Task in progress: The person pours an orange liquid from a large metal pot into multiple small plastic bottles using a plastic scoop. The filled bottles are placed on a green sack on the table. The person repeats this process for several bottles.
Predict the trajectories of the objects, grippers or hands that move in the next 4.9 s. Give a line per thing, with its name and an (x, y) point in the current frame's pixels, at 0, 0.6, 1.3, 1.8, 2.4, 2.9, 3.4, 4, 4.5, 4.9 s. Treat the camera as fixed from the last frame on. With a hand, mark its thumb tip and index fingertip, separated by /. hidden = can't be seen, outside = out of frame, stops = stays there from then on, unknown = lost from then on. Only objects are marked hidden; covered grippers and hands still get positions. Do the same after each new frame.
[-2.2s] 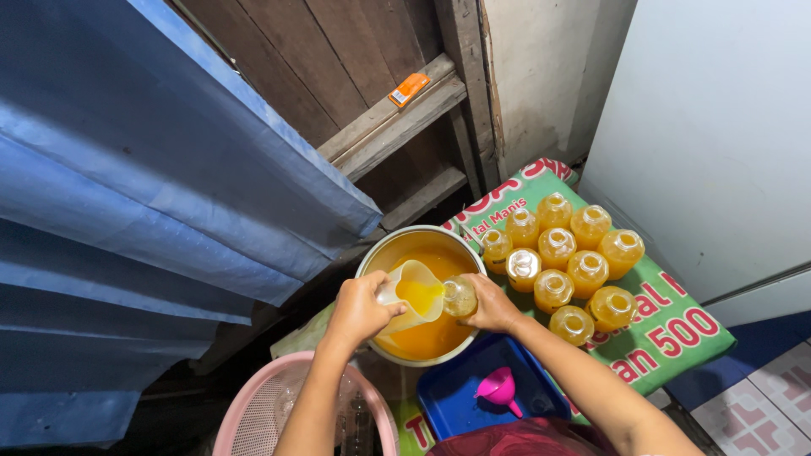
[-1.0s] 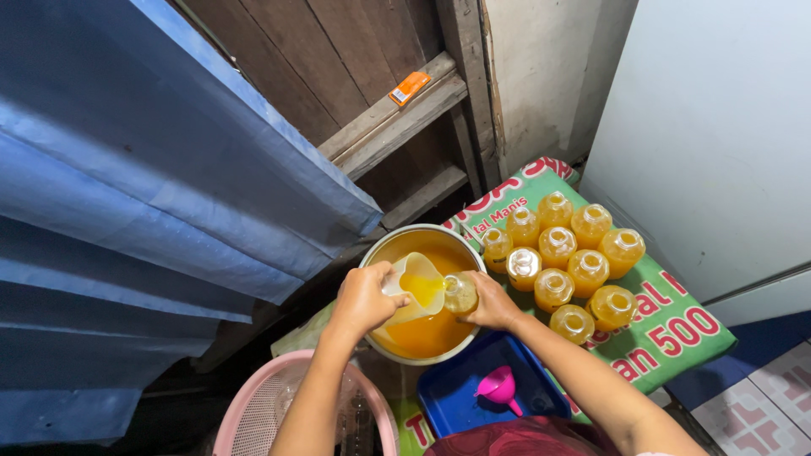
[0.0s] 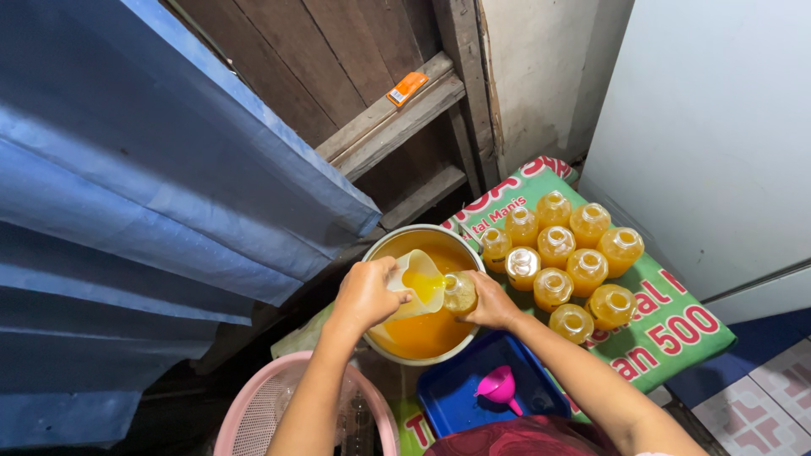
translucent plastic measuring scoop: (414, 285) (416, 283) (418, 282) (420, 280) (423, 279) (425, 279) (427, 279) (430, 279) (433, 277) (414, 286)
left hand: (411, 297)/(396, 271) (413, 296)/(399, 269) (415, 294)/(401, 268) (417, 293)/(406, 267) (418, 291)/(408, 268) (417, 289)/(411, 270) (415, 285)/(413, 270) (417, 285)/(415, 270) (420, 281)/(420, 270) (411, 297)/(396, 276)

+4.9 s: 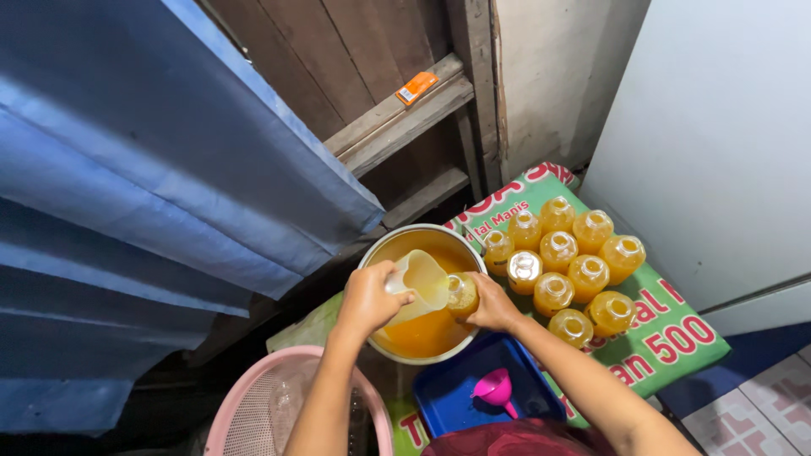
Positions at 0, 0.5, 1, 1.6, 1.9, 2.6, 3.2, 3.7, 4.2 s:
translucent plastic measuring scoop: (417, 286) (391, 303) (408, 308) (488, 307) (498, 310) (495, 308) (465, 311) (426, 306) (401, 301)
small clear plastic bottle: (461, 295) (461, 290) (525, 303) (683, 276) (670, 278) (639, 288) stops
left hand: (414, 297)/(398, 275) (382, 328)/(369, 324) (405, 339)/(390, 332) (479, 349)/(467, 334) (489, 350)/(477, 334) (486, 351)/(475, 337) (465, 356)/(452, 342) (442, 361)/(427, 338) (366, 407)/(357, 397)
right hand: (458, 315)/(460, 276) (457, 318)/(463, 271) (510, 330)/(533, 274) (653, 287)/(709, 259) (646, 288)/(695, 263) (620, 301)/(654, 272) (659, 292)/(678, 276) (447, 346)/(439, 340) (411, 340)/(407, 337)

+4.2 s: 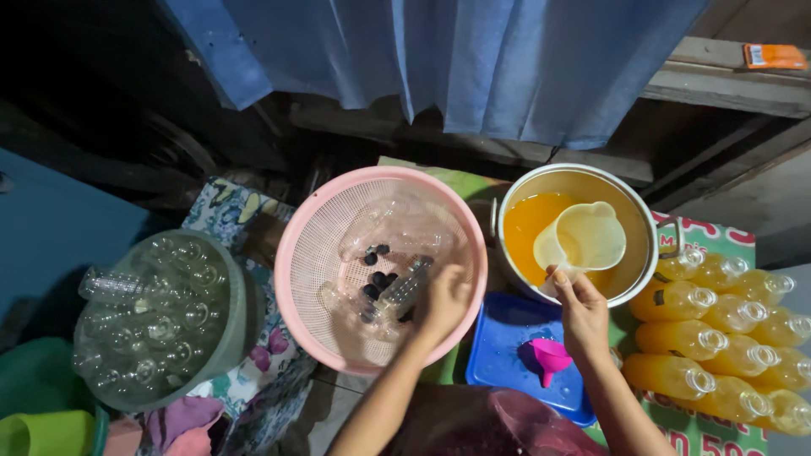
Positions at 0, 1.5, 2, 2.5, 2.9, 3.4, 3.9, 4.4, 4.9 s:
translucent plastic measuring scoop: (582, 241) (578, 241) (593, 244) (581, 234) (562, 230) (543, 219) (548, 246) (564, 240) (574, 226)
small clear plastic bottle: (404, 290) (530, 294) (578, 289) (583, 278) (642, 272) (618, 273) (624, 273) (625, 273) (605, 274)
left hand: (464, 287)/(459, 273) (509, 312)/(544, 275) (567, 298)/(588, 289) (581, 301)/(579, 275) (539, 247)/(538, 227) (547, 247)/(550, 242) (555, 270)/(562, 256) (551, 246)/(538, 234) (556, 229)/(544, 216)
right hand: (561, 277)/(551, 270) (547, 290)/(542, 282) (562, 312)/(558, 295) (607, 290)/(599, 266) (629, 281)/(645, 264) (597, 283)/(646, 263) (601, 281)/(648, 262) (600, 280)/(640, 262) (579, 288)/(628, 258)

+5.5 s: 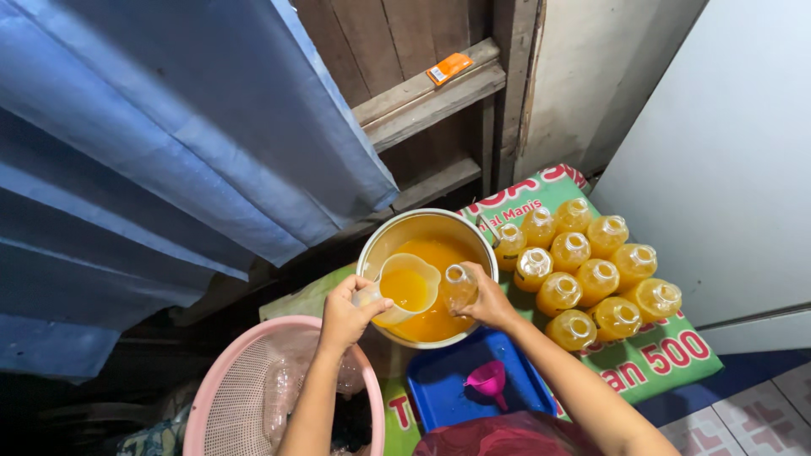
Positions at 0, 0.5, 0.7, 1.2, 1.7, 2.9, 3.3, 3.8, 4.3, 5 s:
left hand: (390, 301)/(378, 291) (400, 299)/(385, 287) (402, 297)/(387, 285) (402, 294)/(389, 282) (404, 293)/(391, 280) stops

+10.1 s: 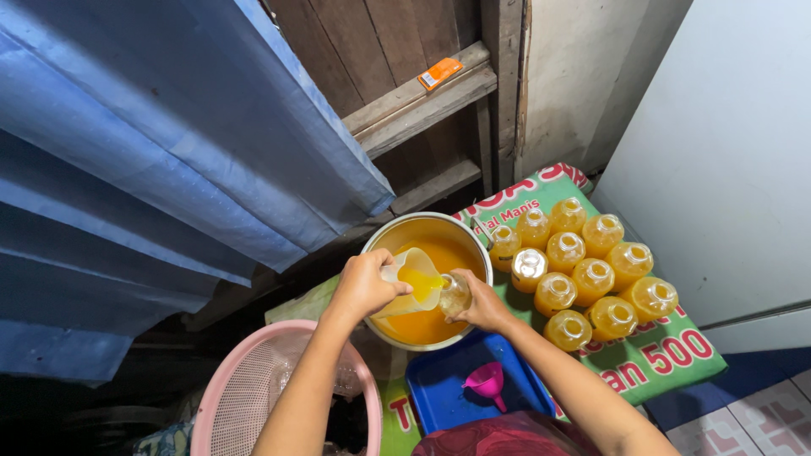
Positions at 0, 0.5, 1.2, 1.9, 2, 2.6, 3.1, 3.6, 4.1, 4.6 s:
left hand: (409, 290)/(392, 268) (410, 290)/(393, 268) (410, 289)/(393, 265) (412, 289)/(395, 266) (412, 288)/(395, 265) (414, 289)/(397, 267) (416, 289)/(399, 266) (418, 290)/(401, 265) (420, 290)/(404, 262) (421, 290)/(408, 263)

